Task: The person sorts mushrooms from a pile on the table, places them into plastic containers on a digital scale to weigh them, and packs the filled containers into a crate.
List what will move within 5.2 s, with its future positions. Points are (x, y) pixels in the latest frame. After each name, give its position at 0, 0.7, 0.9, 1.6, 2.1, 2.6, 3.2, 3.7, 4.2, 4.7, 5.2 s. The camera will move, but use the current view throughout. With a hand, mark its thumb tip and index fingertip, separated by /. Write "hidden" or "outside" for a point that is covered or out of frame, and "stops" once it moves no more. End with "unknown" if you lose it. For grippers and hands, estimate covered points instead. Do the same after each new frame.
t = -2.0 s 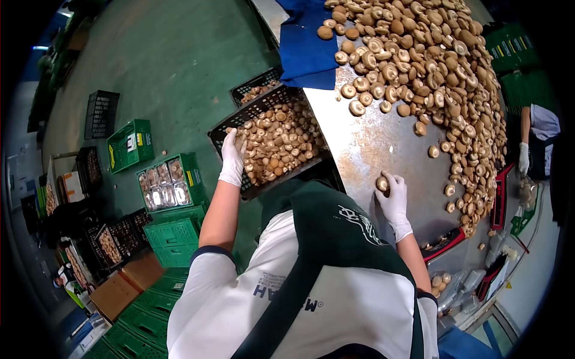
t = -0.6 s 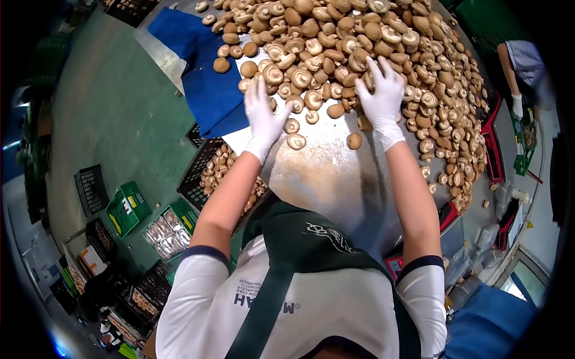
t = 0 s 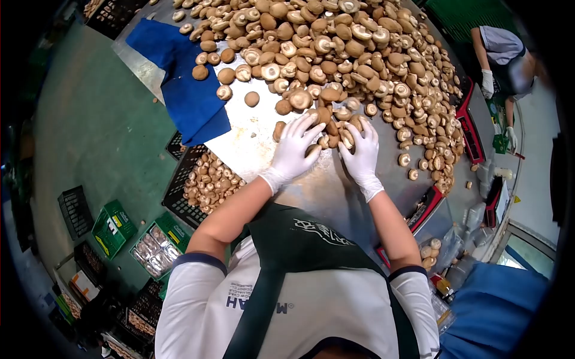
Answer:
handful of shiitake mushrooms: hidden hidden (303, 96) (260, 148) (286, 179) (282, 193) (285, 188) (279, 204) (174, 180) (260, 194) (282, 202)
large shiitake mushroom: hidden hidden hidden (295, 139) (295, 139) (292, 137) (327, 165) (300, 182) (161, 172) hidden hidden
left hand: (317, 145)/(317, 120) (306, 109)/(305, 96) (305, 109)/(306, 97) (246, 144)/(262, 145) (276, 171)/(291, 174) (276, 183)/(290, 180) (274, 178)/(292, 170) (272, 193)/(286, 185) (154, 172)/(176, 169) (255, 177)/(269, 173) (277, 185)/(294, 183)
right hand: (341, 143)/(349, 123) (343, 134)/(349, 116) (356, 159)/(361, 144) (349, 145)/(355, 133) (337, 140)/(342, 128) (291, 147)/(293, 131) (345, 180)/(326, 149) (307, 200)/(298, 171) (301, 204)/(298, 187) (338, 161)/(341, 148) (332, 169)/(324, 163)

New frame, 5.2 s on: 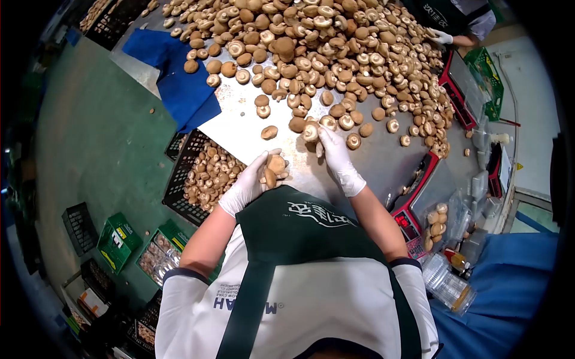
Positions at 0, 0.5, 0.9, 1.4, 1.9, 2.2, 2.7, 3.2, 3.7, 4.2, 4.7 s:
handful of shiitake mushrooms: (273, 170) (294, 174) (295, 169) (306, 168) (290, 158) (289, 155) (297, 153) (284, 183) (294, 192) (302, 190) (250, 178)
shiitake mushroom: (311, 132) (320, 156) hidden hidden hidden hidden hidden hidden hidden hidden hidden
shiitake mushroom: (378, 114) (378, 114) (376, 127) (330, 152) hidden hidden hidden hidden hidden hidden hidden
shiitake mushroom: (387, 101) (387, 101) (387, 101) (387, 101) (386, 101) (359, 86) (330, 129) (303, 184) (328, 206) (348, 208) (261, 181)
left hand: (266, 152)/(283, 152) (295, 155)/(310, 159) (296, 152)/(312, 155) (313, 155)/(322, 161) (294, 143)/(303, 148) (290, 139)/(302, 144) (296, 139)/(311, 129) (275, 187)/(298, 181) (282, 188)/(309, 190) (297, 181)/(319, 191) (231, 169)/(258, 167)
right hand: (318, 132)/(310, 130) (324, 151)/(325, 140) (376, 130)/(372, 121) (323, 162)/(318, 142) (390, 103)/(385, 95) (358, 93)/(361, 84) (336, 137)/(334, 124) (317, 173)/(310, 165) (330, 188)/(327, 179) (341, 197)/(341, 189) (340, 181)/(337, 182)

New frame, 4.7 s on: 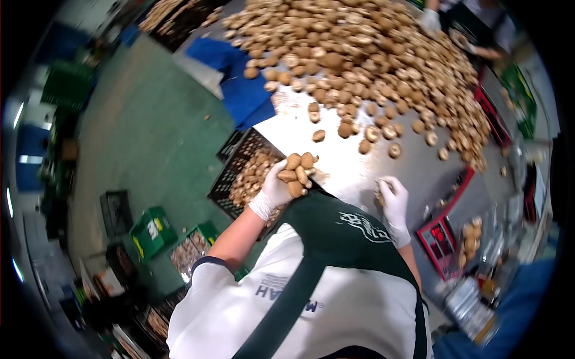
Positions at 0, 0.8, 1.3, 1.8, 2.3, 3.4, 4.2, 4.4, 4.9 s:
handful of shiitake mushrooms: (297, 173) (358, 172) (475, 246) (473, 238) stops
shiitake mushroom: hidden hidden hidden (471, 245) (471, 245) (435, 135) (459, 203) (453, 199) (278, 158)
left hand: (281, 158)/(306, 161) (370, 177)/(376, 170) (472, 259)/(494, 246) (444, 229)/(465, 206) (404, 209)/(416, 194) (353, 173)/(355, 163) (372, 184)/(376, 176) (382, 180)/(384, 179) (277, 141)/(286, 142)
right hand: (380, 181)/(377, 182) (401, 206)/(408, 191) (482, 255)/(492, 248) (469, 290)/(474, 285) (473, 257)/(480, 253) (446, 130)/(441, 128) (471, 218)/(479, 191) (465, 211)/(468, 184) (387, 174)/(386, 159)

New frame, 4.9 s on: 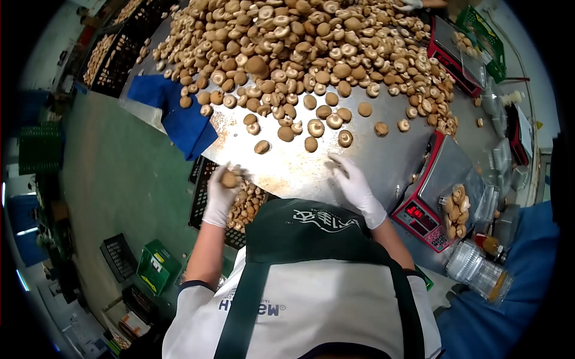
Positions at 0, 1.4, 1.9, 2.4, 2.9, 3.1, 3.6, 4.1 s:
shiitake mushroom: hidden (270, 104) (274, 118) (174, 154) hidden hidden hidden hidden
shiitake mushroom: hidden hidden (341, 89) (341, 89) (341, 89) (341, 89) (337, 81) (424, 144)
left hand: (222, 166)/(231, 163) (269, 104)/(256, 86) (280, 124)/(270, 109) (177, 150)/(176, 151) (182, 164)/(177, 169) (183, 153)/(176, 155) (180, 145)/(171, 143) (255, 119)/(252, 105)
right hand: (335, 172)/(331, 156) (377, 102)/(386, 85) (326, 124)/(325, 108) (360, 149)/(362, 133) (355, 114)/(356, 99) (334, 107)/(332, 95) (338, 85)/(340, 75) (429, 154)/(432, 143)

